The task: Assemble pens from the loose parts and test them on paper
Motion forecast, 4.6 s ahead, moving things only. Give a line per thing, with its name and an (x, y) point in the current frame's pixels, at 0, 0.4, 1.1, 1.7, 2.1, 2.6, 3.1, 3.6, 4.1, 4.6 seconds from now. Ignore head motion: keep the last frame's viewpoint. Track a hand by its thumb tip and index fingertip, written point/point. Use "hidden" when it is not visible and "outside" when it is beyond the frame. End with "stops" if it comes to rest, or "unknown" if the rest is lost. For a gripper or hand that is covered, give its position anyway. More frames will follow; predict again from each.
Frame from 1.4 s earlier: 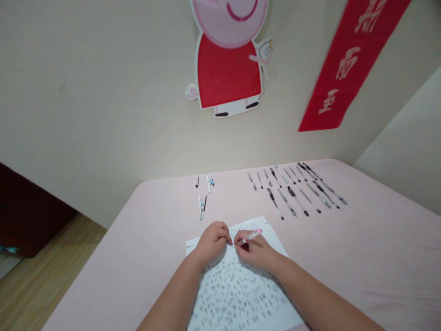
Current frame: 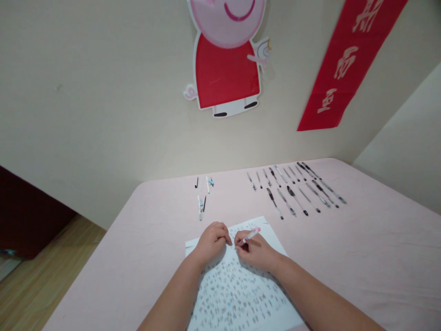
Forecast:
pink and white pen: (249, 236) (253, 229) (257, 230) (267, 207) (271, 204) (269, 194) hidden hidden hidden hidden
white paper with scribbles: (238, 283) (238, 283) (238, 283) (238, 283) (238, 283) (238, 283) (238, 283) (238, 283) (256, 272) (254, 272)
left hand: (221, 240)/(233, 247) (222, 240)/(232, 247) (221, 240)/(231, 246) (221, 241)/(231, 246) (221, 241)/(231, 246) (220, 240)/(231, 243) (221, 236)/(233, 228) (230, 236)/(240, 229) (245, 243)/(246, 227) (245, 248)/(249, 233)
right hand: (241, 248)/(237, 251) (240, 243)/(237, 244) (245, 222)/(239, 220) (259, 211)/(260, 195) (266, 206)/(262, 200) (270, 209)/(262, 199) (269, 212)/(264, 195) (273, 210)/(264, 194) (273, 211)/(263, 195) (267, 208)/(259, 199)

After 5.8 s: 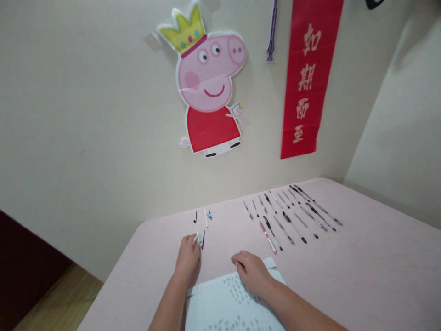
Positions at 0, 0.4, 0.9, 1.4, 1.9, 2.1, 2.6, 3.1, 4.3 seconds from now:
white pen barrel with blue decoration: (198, 240) (200, 241) (213, 245) (222, 252) (224, 252) (224, 250) (226, 245) (228, 247) (224, 247)
black ink refill: (203, 240) (203, 240) (217, 242) (227, 247) (227, 246) (227, 245) (231, 240) (232, 242) (251, 229)
left hand: (197, 244)/(200, 236) (201, 244)/(205, 237) (212, 252)/(218, 241) (220, 259)/(229, 247) (219, 258)/(223, 255) (218, 256)/(222, 256) (222, 251)/(225, 250) (224, 253)/(227, 251) (220, 253)/(222, 252)
right hand: (240, 264)/(231, 264) (240, 264)/(231, 264) (240, 263)/(231, 264) (239, 259)/(231, 256) (239, 259)/(231, 257) (240, 260)/(231, 257) (240, 254)/(232, 249) (240, 250)/(235, 237) (258, 237)/(257, 225)

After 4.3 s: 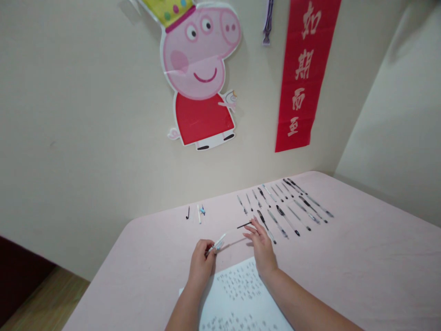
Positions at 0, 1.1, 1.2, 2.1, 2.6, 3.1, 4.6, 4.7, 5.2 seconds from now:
white pen barrel with blue decoration: (217, 244) (219, 245) (218, 246) (214, 243) (215, 244) (217, 243) (223, 244) stops
black ink refill: (245, 224) (229, 236) (227, 237) hidden hidden hidden hidden hidden hidden
small clear pen tip: hidden hidden hidden hidden hidden (223, 251) (238, 234) stops
left hand: (213, 250)/(216, 248) (215, 249)/(218, 249) (216, 249)/(218, 250) (214, 255)/(214, 248) (216, 253)/(216, 251) (224, 249)/(219, 249) (224, 248)/(226, 251) stops
right hand: (252, 232)/(252, 220) (239, 243)/(231, 232) (236, 246)/(229, 235) (233, 250)/(225, 242) (232, 253)/(223, 251) (225, 257)/(218, 252) (240, 233)/(238, 237) stops

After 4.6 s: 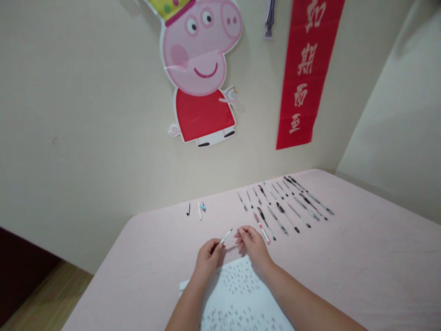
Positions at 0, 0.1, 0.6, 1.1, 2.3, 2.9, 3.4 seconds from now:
right hand: (239, 229)/(237, 233) (241, 226)/(240, 232) (240, 227)/(240, 234) (236, 231)/(237, 236) (232, 237)/(232, 234) stops

